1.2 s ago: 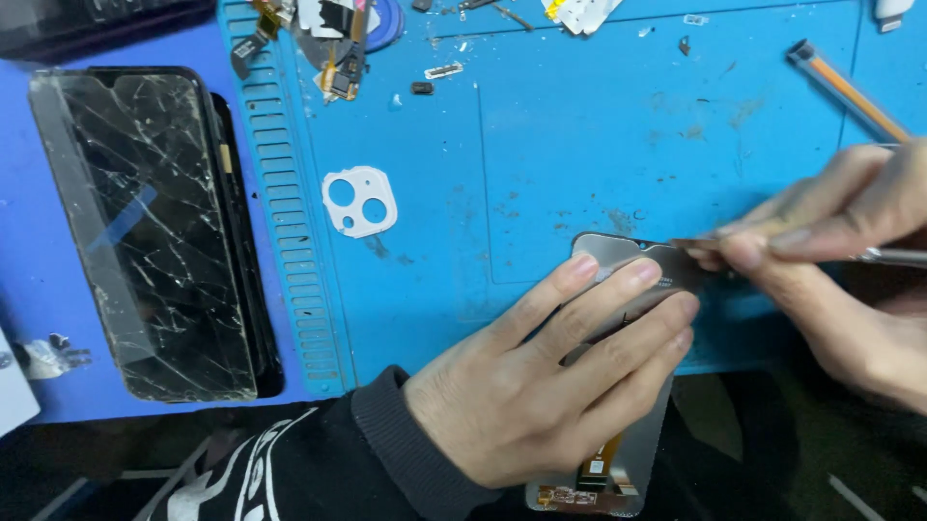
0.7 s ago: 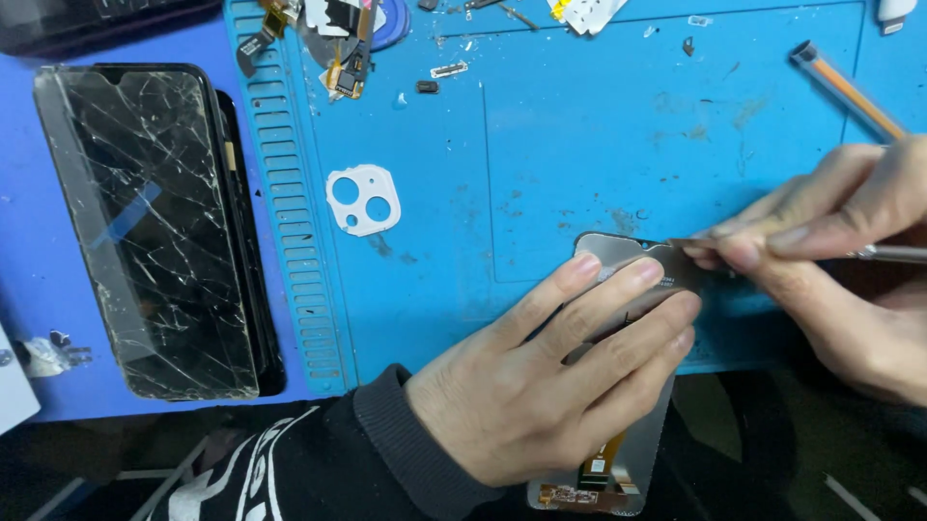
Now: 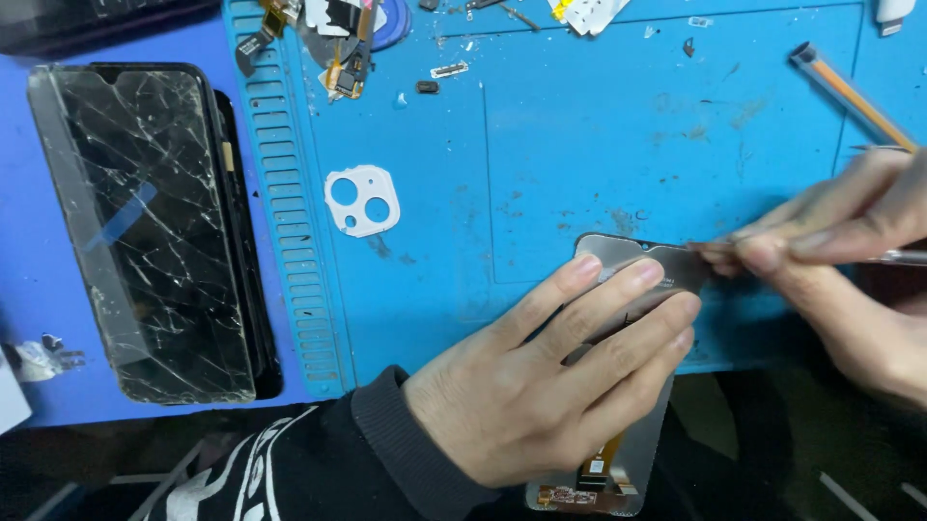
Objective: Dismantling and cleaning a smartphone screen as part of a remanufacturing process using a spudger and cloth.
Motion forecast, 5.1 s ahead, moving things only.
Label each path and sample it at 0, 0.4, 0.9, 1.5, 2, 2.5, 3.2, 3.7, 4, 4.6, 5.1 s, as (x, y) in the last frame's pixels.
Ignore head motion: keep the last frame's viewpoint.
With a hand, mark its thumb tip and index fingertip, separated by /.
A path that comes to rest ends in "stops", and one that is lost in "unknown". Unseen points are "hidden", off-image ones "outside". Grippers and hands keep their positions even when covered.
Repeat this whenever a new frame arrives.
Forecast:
gray smartphone screen panel with orange flex cable: (611, 375) (607, 376) (609, 376) (610, 375) (615, 416) (572, 341) (557, 317) (561, 325) (580, 308) (571, 320) (549, 316)
metal spudger with flat blade: (833, 253) (834, 262) (844, 264) (849, 259) (882, 278) (846, 198) outside (909, 261) (900, 266) (866, 331) (817, 395)
left hand: (642, 381)/(676, 334) (638, 386)/(674, 339) (640, 386)/(674, 337) (639, 385)/(668, 339) (634, 435)/(687, 375) (577, 403)/(637, 370) (563, 498)/(603, 369) (546, 402)/(594, 311) (563, 394)/(622, 312) (620, 375)/(661, 322) (638, 394)/(687, 329)
right hand: (769, 242)/(782, 270) (757, 245)/(812, 220) (762, 247)/(786, 246) (769, 237)/(792, 256) (812, 259)/(884, 239) (747, 208)/(790, 197) (902, 169)/outside (836, 239)/(895, 241) (826, 242)/(881, 244) (802, 322)/(820, 325) (747, 341)/(756, 351)

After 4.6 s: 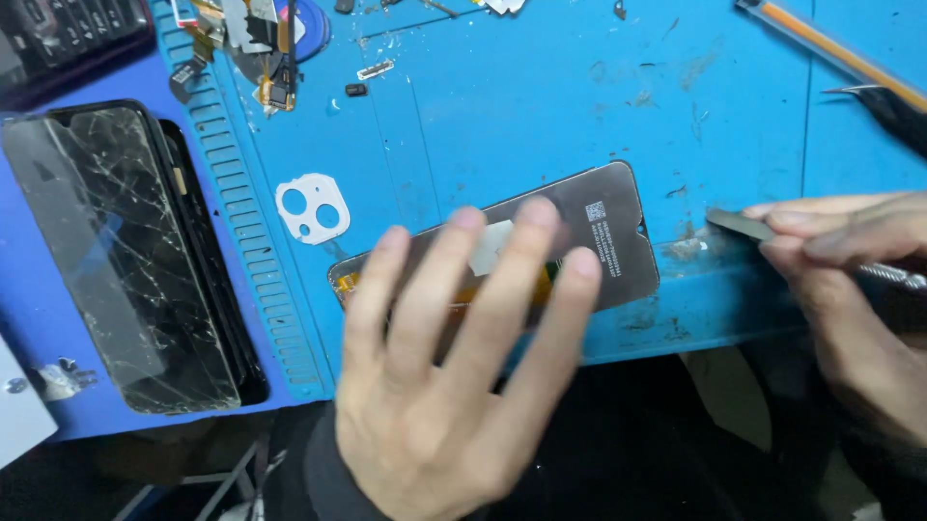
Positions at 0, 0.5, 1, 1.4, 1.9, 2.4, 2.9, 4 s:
gray smartphone screen panel with orange flex cable: (494, 265) (489, 270) (475, 268) (477, 270) stops
metal spudger with flat blade: (850, 265) (795, 338) (769, 360) (768, 349) (769, 341) (768, 342) (788, 341) (776, 332)
left hand: (553, 319)/(580, 256) (584, 342)/(628, 269) (585, 323)/(602, 256) (584, 324)/(601, 258) (584, 326)/(601, 260) (584, 332)/(601, 262) (590, 330)/(607, 263) (589, 341)/(608, 265)
right hand: (783, 264)/(799, 264) (723, 289)/(728, 296) (696, 295)/(719, 315) (687, 303)/(721, 315) (693, 293)/(725, 307) (687, 289)/(723, 297) (717, 303)/(740, 321) (713, 288)/(745, 304)

